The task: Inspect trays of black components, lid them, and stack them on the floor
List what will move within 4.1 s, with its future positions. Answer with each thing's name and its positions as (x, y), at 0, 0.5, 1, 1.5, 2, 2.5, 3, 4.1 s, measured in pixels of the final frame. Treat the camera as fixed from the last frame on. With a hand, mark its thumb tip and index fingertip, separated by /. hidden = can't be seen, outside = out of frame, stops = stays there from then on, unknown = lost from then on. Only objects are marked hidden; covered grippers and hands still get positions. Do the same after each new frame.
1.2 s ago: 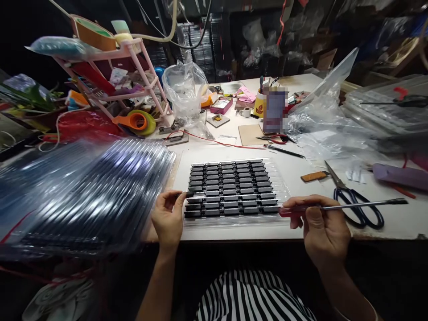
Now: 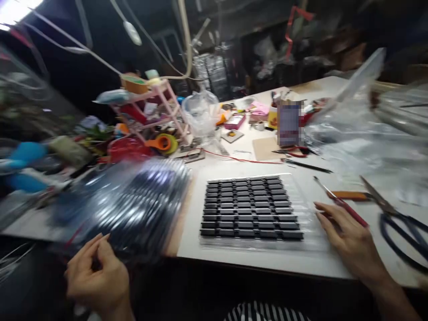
clear plastic tray lid: hidden (126, 209) (152, 206) (183, 184) (172, 190) (157, 197) (190, 176) (250, 209)
left hand: (94, 252)/(93, 240) (118, 234)/(111, 231) (183, 216)/(190, 209) (197, 169)/(200, 167) unknown

